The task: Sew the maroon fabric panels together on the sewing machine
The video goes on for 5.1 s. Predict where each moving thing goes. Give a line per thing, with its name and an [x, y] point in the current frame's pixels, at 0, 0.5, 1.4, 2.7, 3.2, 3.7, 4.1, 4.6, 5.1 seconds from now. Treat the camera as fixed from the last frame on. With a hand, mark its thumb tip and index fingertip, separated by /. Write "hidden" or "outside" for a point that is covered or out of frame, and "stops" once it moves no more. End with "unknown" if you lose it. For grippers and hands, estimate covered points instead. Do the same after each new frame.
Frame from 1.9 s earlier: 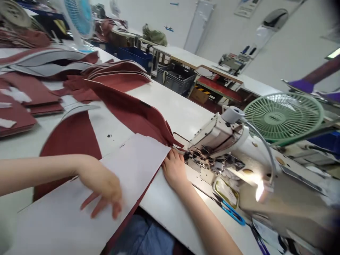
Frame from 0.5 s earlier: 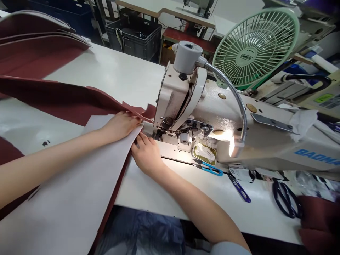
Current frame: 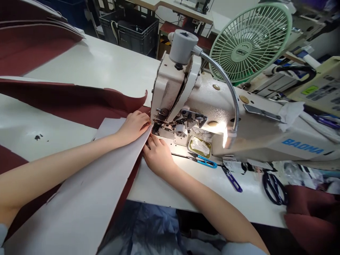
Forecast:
maroon fabric panels with grey backing: [93, 174] [98, 168] [104, 168] [105, 166] [109, 162] [111, 151] [116, 147] [120, 137] [125, 133]
left hand: [149, 123]/[149, 124] [148, 128]/[150, 129] [151, 129]/[153, 131] [149, 136]/[154, 133] [149, 141]/[157, 134] [145, 152]/[155, 144] [143, 142]/[153, 145] [146, 138]/[154, 141] [146, 144]/[153, 142]
right hand: [144, 149]/[143, 143] [145, 150]/[144, 144] [151, 149]/[148, 149] [147, 160]/[145, 161] [149, 161]/[146, 159] [145, 175]/[143, 176] [149, 161]/[148, 162] [154, 157]/[151, 150] [239, 172]/[233, 168]

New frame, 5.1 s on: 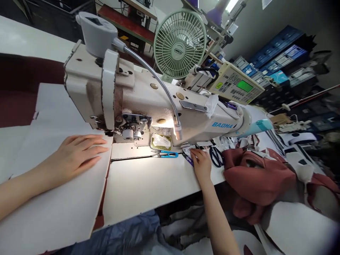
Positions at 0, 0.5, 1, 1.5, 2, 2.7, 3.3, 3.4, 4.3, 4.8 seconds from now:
maroon fabric panels with grey backing: [56, 152] [47, 154] [44, 151] [50, 150] [48, 146] [41, 158] [35, 145] [33, 139] [15, 106] outside
white care label: [192, 152] [129, 157] [112, 145] [110, 142] [110, 139] hidden hidden hidden hidden hidden
left hand: [96, 156]/[108, 151] [95, 154]/[107, 151] [94, 152]/[110, 144] [93, 152]/[113, 141] [97, 144]/[110, 139] [75, 199]/[99, 176] [92, 177]/[107, 168] [93, 173]/[107, 164] [98, 145]/[108, 148] [104, 136]/[109, 138]
right hand: [193, 152]/[190, 150] [133, 159]/[131, 160] [115, 159]/[108, 152] [112, 159]/[107, 152] [114, 154]/[108, 145] [99, 197]/[106, 190] [102, 186]/[102, 190] [103, 182]/[103, 184] [113, 157]/[108, 152] [115, 151]/[109, 141]

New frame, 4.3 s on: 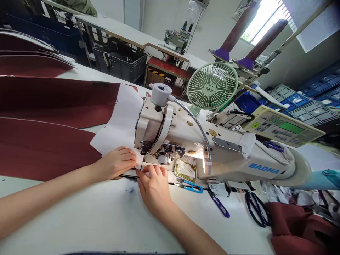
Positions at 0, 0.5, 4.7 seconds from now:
maroon fabric panels with grey backing: [96, 127] [91, 120] [41, 191]
left hand: [132, 163]/[138, 167] [138, 156]/[140, 158] [55, 129]/[78, 98]
right hand: [140, 177]/[137, 171] [142, 171]/[139, 161] [135, 196]/[129, 190]

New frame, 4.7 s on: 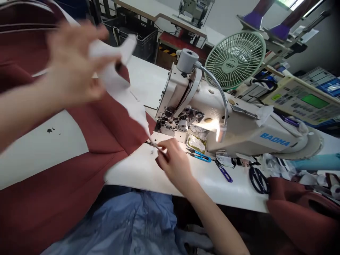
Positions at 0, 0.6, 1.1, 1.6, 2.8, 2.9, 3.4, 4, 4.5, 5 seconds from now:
maroon fabric panels with grey backing: [101, 135] [100, 131] [110, 121] [115, 121] [115, 123] [115, 124] [118, 125] [119, 123] [121, 121] [122, 121]
left hand: [105, 90]/[118, 66] [123, 101]/[128, 101] [149, 130]/[155, 129] [148, 128]/[150, 132] [151, 130]/[156, 130] [151, 130]/[157, 130] [152, 132]/[159, 130] [152, 130]/[156, 133] [154, 125]/[157, 129] [157, 128]/[156, 131]
right hand: [161, 152]/[156, 148] [126, 156]/[124, 139] [145, 151]/[137, 145] [144, 150]/[136, 144] [144, 150]/[136, 145] [145, 150]/[136, 144] [146, 151]/[138, 145] [146, 152]/[139, 145] [149, 151]/[144, 141] [150, 150]/[146, 140]

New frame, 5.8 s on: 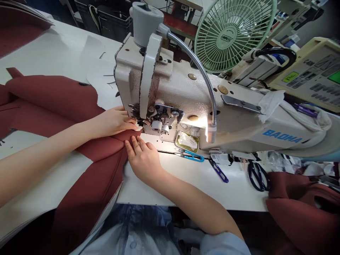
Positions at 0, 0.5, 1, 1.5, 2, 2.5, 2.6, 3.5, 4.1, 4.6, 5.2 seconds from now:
maroon fabric panels with grey backing: [88, 124] [88, 131] [94, 139] [90, 140] [91, 138] [91, 141] [93, 141] [87, 143] [88, 140] stops
small white size tag: hidden hidden hidden hidden hidden hidden [192, 143] [139, 136] stops
right hand: [130, 152]/[126, 142] [133, 149]/[129, 138] [132, 150]/[128, 138] [192, 146]/[191, 142] [189, 144]/[189, 139] [192, 143]/[191, 139] [194, 145]/[193, 141] [144, 139]/[141, 136] [137, 138]/[141, 140] [139, 137]/[144, 141] [144, 137]/[144, 140]

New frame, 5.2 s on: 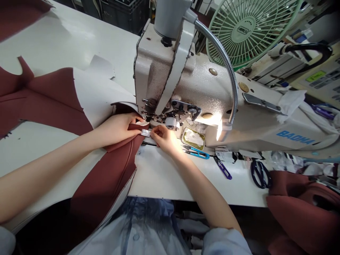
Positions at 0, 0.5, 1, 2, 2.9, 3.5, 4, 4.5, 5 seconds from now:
maroon fabric panels with grey backing: [98, 135] [100, 137] [100, 142] [103, 143] [105, 142] [106, 138] [98, 135] [100, 131] [101, 129]
small white size tag: [146, 132] [148, 123] [146, 126] hidden hidden hidden hidden hidden hidden
left hand: [142, 129]/[141, 125] [141, 125]/[141, 127] [141, 131]/[141, 133] [141, 129]/[143, 129] [141, 132]/[143, 134] [142, 127]/[141, 126] [113, 154]/[121, 138] [133, 144]/[140, 136] [141, 134]/[144, 133]
right hand: [151, 133]/[151, 135] [149, 125]/[149, 126] [151, 125]/[149, 127] [147, 139]/[145, 129] [140, 147]/[138, 146] [144, 143]/[141, 143] [144, 158]/[142, 158] [146, 156]/[146, 158] [150, 151]/[149, 149]

